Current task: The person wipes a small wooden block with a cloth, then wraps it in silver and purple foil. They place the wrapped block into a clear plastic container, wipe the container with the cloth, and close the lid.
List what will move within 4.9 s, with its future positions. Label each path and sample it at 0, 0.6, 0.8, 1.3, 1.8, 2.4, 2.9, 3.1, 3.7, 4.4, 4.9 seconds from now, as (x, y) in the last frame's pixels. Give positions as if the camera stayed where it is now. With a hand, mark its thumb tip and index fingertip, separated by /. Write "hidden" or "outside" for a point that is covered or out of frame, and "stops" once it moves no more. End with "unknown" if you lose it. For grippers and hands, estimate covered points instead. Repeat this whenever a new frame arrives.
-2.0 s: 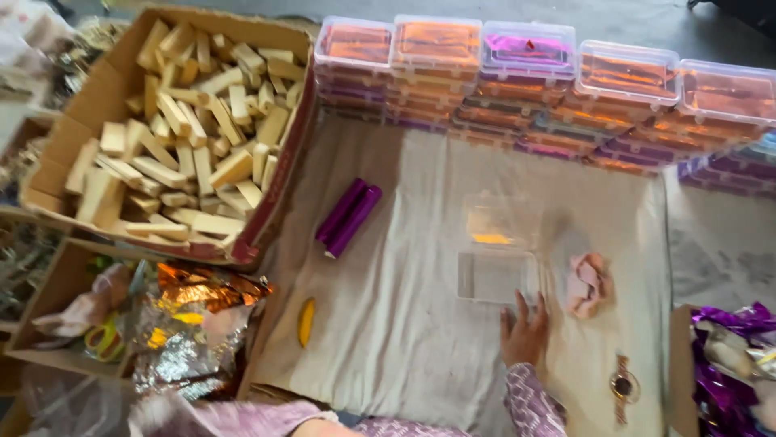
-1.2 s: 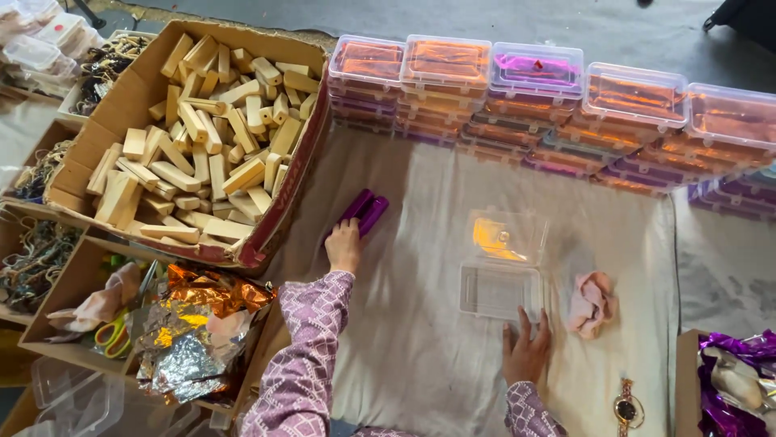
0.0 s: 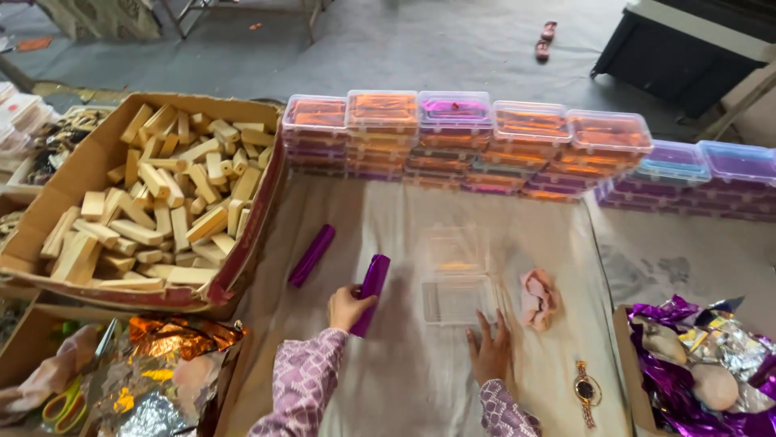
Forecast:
purple foil-wrapped block: (370, 295) (453, 319) (454, 318) (462, 321) (495, 359) (478, 308) (460, 297) (459, 300) (457, 307) (453, 311) (458, 308)
left hand: (373, 300)/(363, 286) (452, 322)/(448, 312) (454, 323)/(451, 311) (458, 330)/(450, 311) (461, 314)/(459, 294) (438, 321)/(442, 313) (438, 325)/(442, 307) (445, 317)/(444, 291) (449, 314)/(443, 303) (447, 309)/(443, 303) (450, 319)/(453, 301)
right hand: (468, 328)/(479, 308) (466, 321)/(456, 320) (471, 321)/(456, 318) (477, 327)/(459, 324) (511, 367)/(496, 365) (489, 314)/(494, 312) (466, 303)/(472, 300) (465, 306)/(469, 303) (462, 310)/(467, 307) (457, 316)/(462, 306) (465, 326)/(463, 301)

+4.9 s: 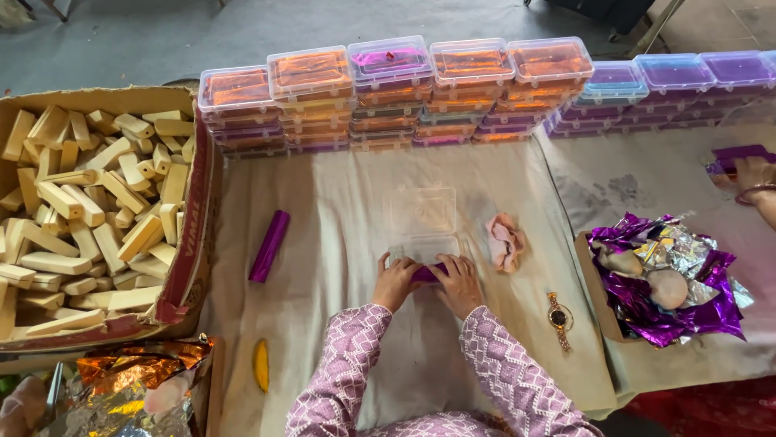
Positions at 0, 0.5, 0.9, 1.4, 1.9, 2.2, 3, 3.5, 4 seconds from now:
left hand: (420, 284)/(420, 266) (420, 274)/(419, 262) (423, 285)/(414, 261) (424, 289)/(413, 266) (423, 292)/(412, 270) (423, 293)/(411, 269) (425, 294)/(411, 269) (422, 290)/(413, 268) (402, 286)/(395, 273)
right hand: (435, 288)/(430, 265) (435, 287)/(428, 259) (435, 288)/(428, 257) (439, 292)/(446, 257) (440, 298)/(448, 262) (438, 302)/(450, 262) (437, 294)/(444, 264) (423, 292)/(427, 264) (415, 300)/(424, 263)

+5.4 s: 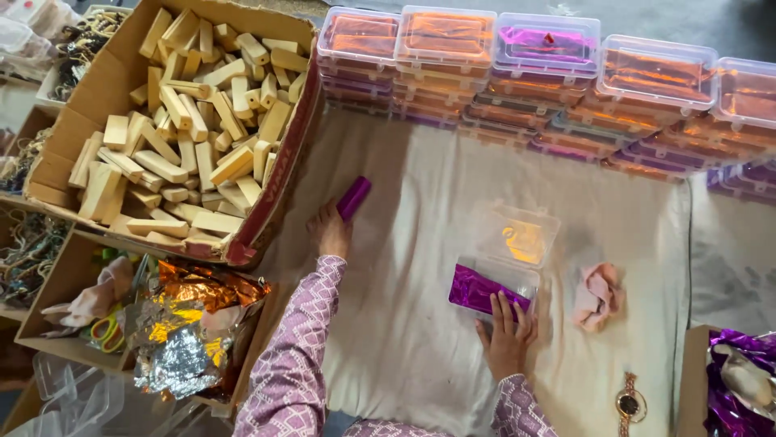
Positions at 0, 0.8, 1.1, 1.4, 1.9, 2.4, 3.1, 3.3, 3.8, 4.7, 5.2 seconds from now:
purple foil-wrapped block: (489, 294) (493, 305) (500, 314) (500, 314) (500, 314) (500, 314) (500, 314) (500, 314) (500, 314) (485, 312) (488, 304)
purple foil-wrapped block: (347, 205) (429, 266) (478, 307) (484, 330) (476, 361) (492, 334) (499, 288) (500, 285) (496, 284) (489, 280) (495, 277)
left hand: (351, 221)/(333, 197) (431, 275)/(426, 263) (481, 317)/(480, 302) (487, 348)/(487, 325) (473, 385)/(477, 344) (471, 331)/(475, 309) (479, 284)/(480, 272) (463, 274)/(459, 266) (462, 287)/(459, 276) (453, 291)/(443, 267) (446, 284)/(445, 268)
right hand: (475, 320)/(495, 294) (482, 321)/(498, 296) (494, 324)/(499, 308) (504, 335)/(486, 323) (495, 371)/(486, 358) (503, 350)/(513, 333) (514, 292)/(521, 277) (542, 295)/(549, 286) (515, 303)/(530, 288) (520, 305)/(532, 292) (539, 281)/(544, 269)

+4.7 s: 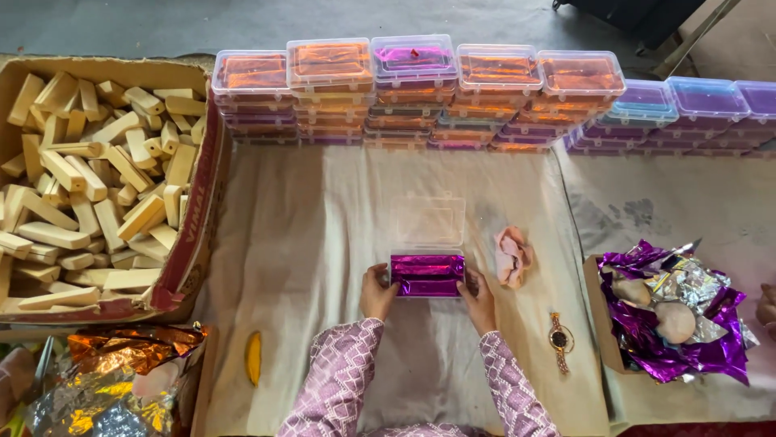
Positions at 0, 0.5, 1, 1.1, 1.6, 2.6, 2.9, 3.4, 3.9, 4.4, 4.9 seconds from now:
left hand: (398, 284)/(384, 265) (390, 280)/(387, 268) (393, 280)/(387, 270) (392, 278)/(387, 269) (384, 270)/(387, 273) (392, 279)/(386, 272) (392, 278)/(385, 270) (397, 282)/(390, 271) (412, 294)/(407, 270) stops
right hand: (459, 282)/(466, 268) (470, 258)/(471, 247) (469, 259)/(470, 242) (470, 261)/(471, 246) (475, 262)/(469, 251) (463, 261)/(466, 250) (471, 260)/(469, 250) (462, 269)/(467, 246) (463, 272)/(467, 256) (464, 286)/(460, 268) (464, 284)/(460, 267)

